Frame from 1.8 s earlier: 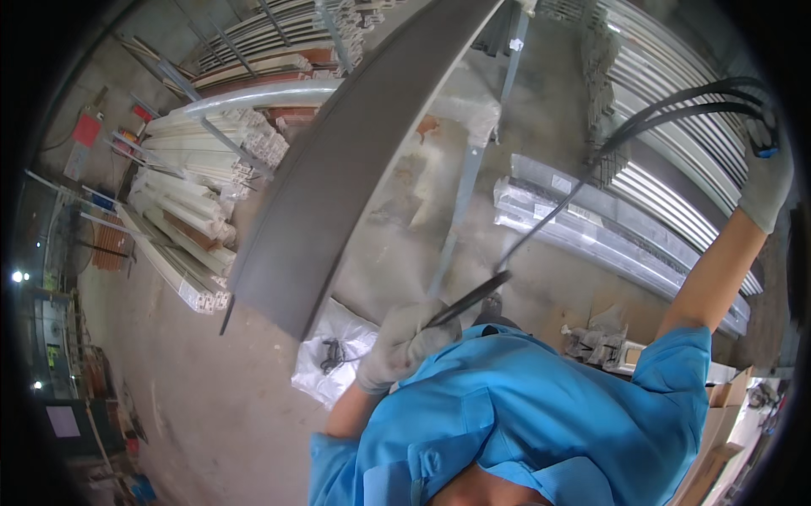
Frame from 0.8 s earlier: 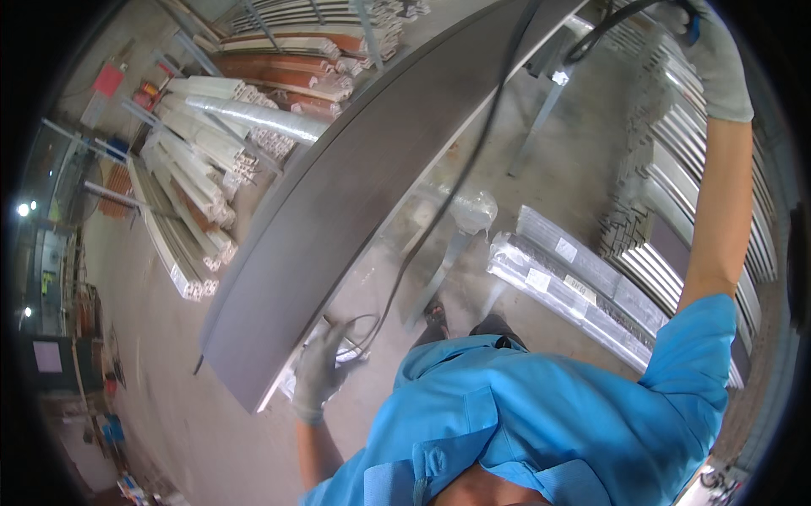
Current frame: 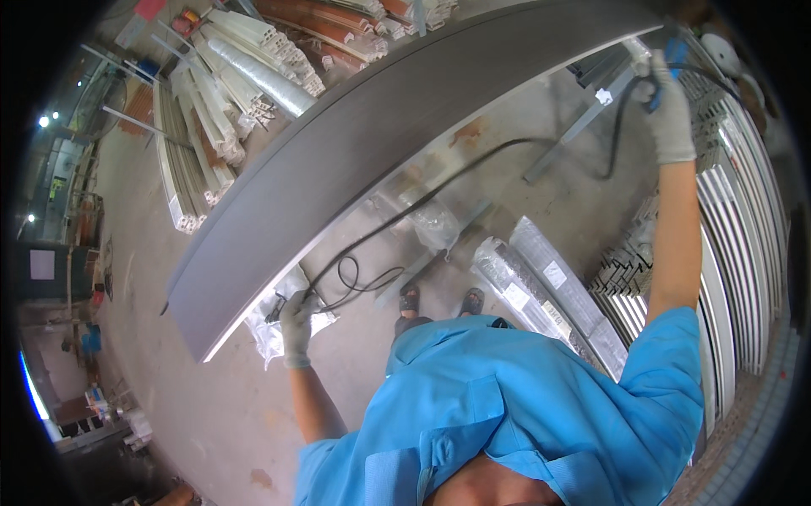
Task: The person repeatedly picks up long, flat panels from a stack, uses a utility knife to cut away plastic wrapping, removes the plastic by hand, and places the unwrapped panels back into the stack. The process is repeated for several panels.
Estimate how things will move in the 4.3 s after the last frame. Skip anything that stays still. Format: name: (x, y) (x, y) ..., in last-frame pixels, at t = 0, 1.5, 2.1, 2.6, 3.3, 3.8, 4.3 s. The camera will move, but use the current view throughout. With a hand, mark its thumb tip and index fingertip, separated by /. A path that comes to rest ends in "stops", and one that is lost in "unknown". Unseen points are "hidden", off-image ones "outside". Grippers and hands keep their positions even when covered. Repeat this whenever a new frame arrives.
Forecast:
long black rubber strip: (424, 200) (426, 215) (397, 216) (403, 225) stops
blue utility knife: (669, 66) (551, 370) (580, 347) (574, 351) (647, 188) (698, 196) (721, 186)
left hand: (310, 298)/(314, 297) (441, 196)/(433, 189) (427, 197)/(410, 194) (540, 166)/(537, 155) (613, 124)/(612, 125) (565, 118)/(561, 120) (614, 133)/(609, 136)
right hand: (657, 53)/(648, 53) (550, 371)/(541, 374) (577, 349)/(572, 352) (575, 354)/(570, 352) (643, 191)/(642, 194) (694, 193)/(693, 199) (717, 187)/(717, 189)

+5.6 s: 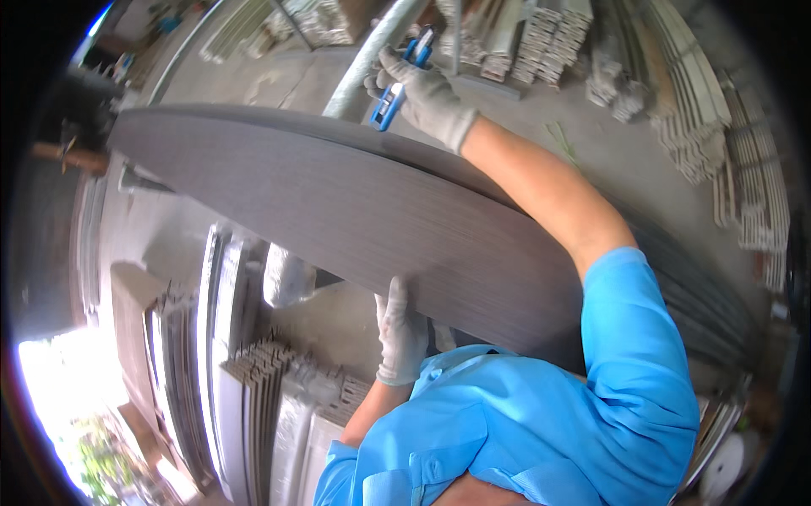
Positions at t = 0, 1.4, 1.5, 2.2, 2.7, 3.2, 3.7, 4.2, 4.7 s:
long dark gray-brown panel: (323, 202) (348, 211) (338, 205) (331, 194) (447, 129) (419, 110) (312, 136) (292, 111) (304, 98)
blue utility knife: (400, 82) (634, 221) (649, 234) (636, 347) (441, 431) (420, 498) hidden hidden hidden
left hand: (389, 281)/(401, 260) (366, 267)/(374, 249) (364, 265)/(371, 247) (477, 235)/(455, 207) (581, 212)/(568, 183) (567, 208)/(565, 183) (422, 291)/(419, 254) (254, 312)/(249, 295) (180, 269)/(187, 263)
right hand: (384, 52)/(380, 62) (633, 194)/(626, 220) (649, 207)/(641, 233) (641, 329)/(638, 328) (455, 428)/(452, 428) (425, 492)/(426, 497) (565, 476)/(571, 476) (334, 163)/(344, 128) (307, 80)/(330, 65)

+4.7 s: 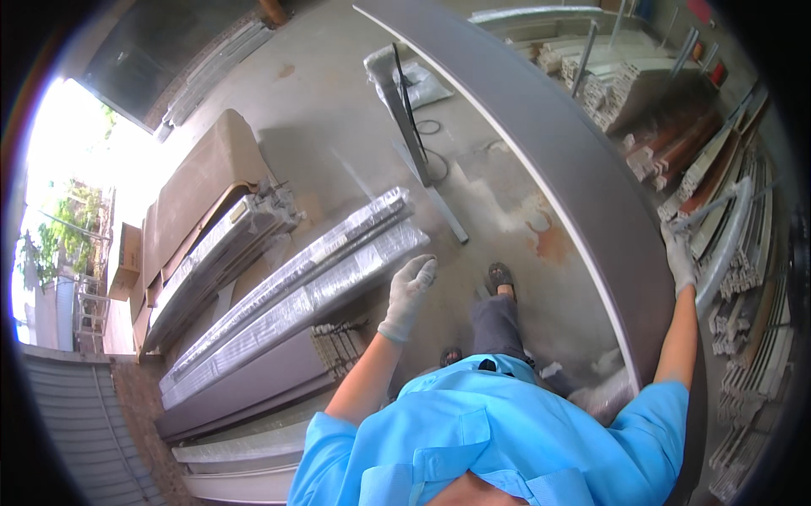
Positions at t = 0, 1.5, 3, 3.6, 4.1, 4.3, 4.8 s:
long dark gray-brown panel: (589, 183) (280, 222) (265, 385) (270, 392) (277, 386) (273, 389) (282, 387)
left hand: (434, 261)/(435, 255) (289, 232)/(311, 218) (289, 397)/(304, 391) (273, 405)/(292, 408) (382, 385)/(386, 382) (390, 357)/(418, 356) (397, 356)/(424, 355)
right hand: (663, 227)/(669, 223) (566, 155)/(591, 155) (357, 295)/(369, 287) (336, 321)/(344, 314) (333, 321)/(343, 313) (324, 325)/(334, 316) (389, 287)/(403, 279)

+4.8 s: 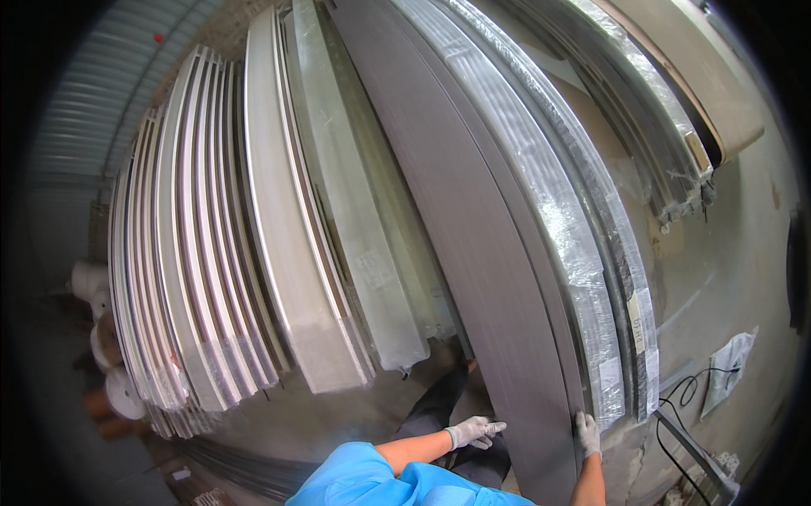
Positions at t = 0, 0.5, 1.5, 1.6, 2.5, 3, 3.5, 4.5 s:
long dark gray-brown panel: (475, 234) (475, 221) (509, 298) (508, 292) (461, 167) (433, 146) (460, 174) (440, 174)
left hand: (506, 422)/(497, 431) (493, 388)/(487, 401) (543, 274)/(524, 264) (538, 266)/(522, 256) (479, 226)/(483, 191) (480, 280)/(470, 243) (479, 395)/(456, 377) (460, 323)/(450, 338)
right hand: (578, 406)/(578, 413) (565, 343)/(568, 355) (570, 478)/(551, 466) (568, 474)/(549, 460) (525, 323)/(529, 334) (546, 363)/(552, 357) (633, 446)/(629, 444) (517, 275)/(539, 265)

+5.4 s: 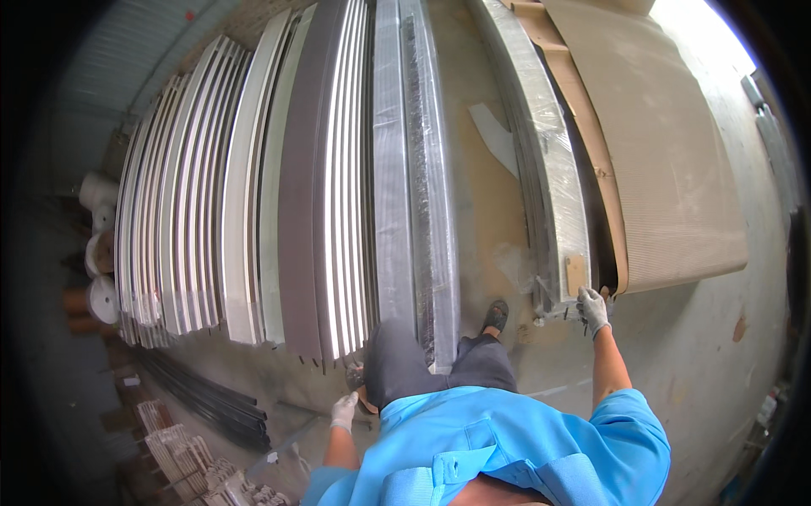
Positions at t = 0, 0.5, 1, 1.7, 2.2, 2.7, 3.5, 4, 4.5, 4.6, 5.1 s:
left hand: (352, 390)/(349, 396) (391, 262)/(383, 265) (449, 107)/(448, 110) (424, 94)/(428, 102) (400, 43)/(406, 52) (448, 45)/(453, 43) (448, 15)/(459, 20) (454, 18)/(460, 23) (462, 14)/(465, 24) (467, 16)/(471, 26) (532, 57)/(532, 64)
right hand: (579, 290)/(577, 294) (607, 316)/(602, 321) (611, 218)/(608, 227) (505, 0)/(509, 6) outside outside/(389, 3) outside/(377, 13) (362, 1)/(365, 15) outside outside (373, 38)/(378, 43)

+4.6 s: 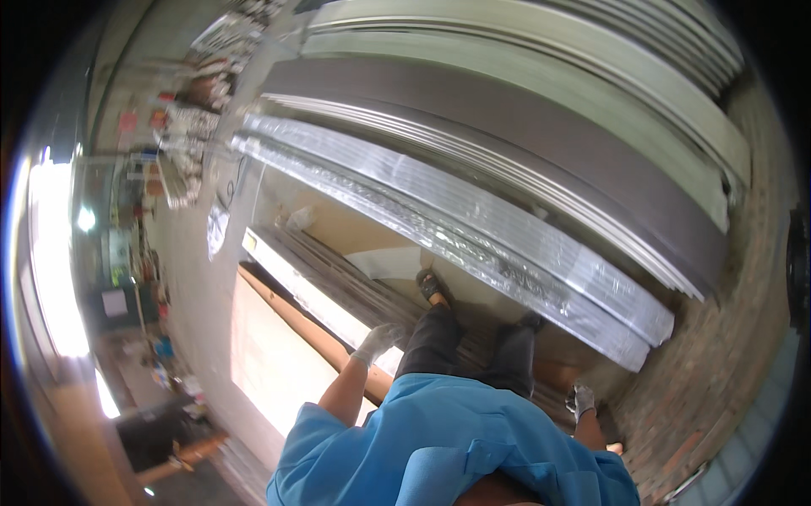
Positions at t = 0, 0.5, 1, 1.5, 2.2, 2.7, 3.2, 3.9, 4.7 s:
left hand: (401, 331)/(402, 325) (314, 322)/(322, 321) (308, 302)/(316, 303) (280, 274)/(289, 276) (221, 222)/(226, 225) (188, 183)/(193, 184) (167, 148)/(165, 145) (174, 115)/(174, 110) (196, 23)/(202, 19)
right hand: (578, 376)/(575, 386) (474, 203)/(484, 208) (402, 196)/(407, 199) (282, 141)/(288, 142) (274, 146)/(275, 149) (239, 125)/(243, 126) (242, 141)/(247, 143) (256, 119)/(261, 121) (289, 38)/(293, 40)

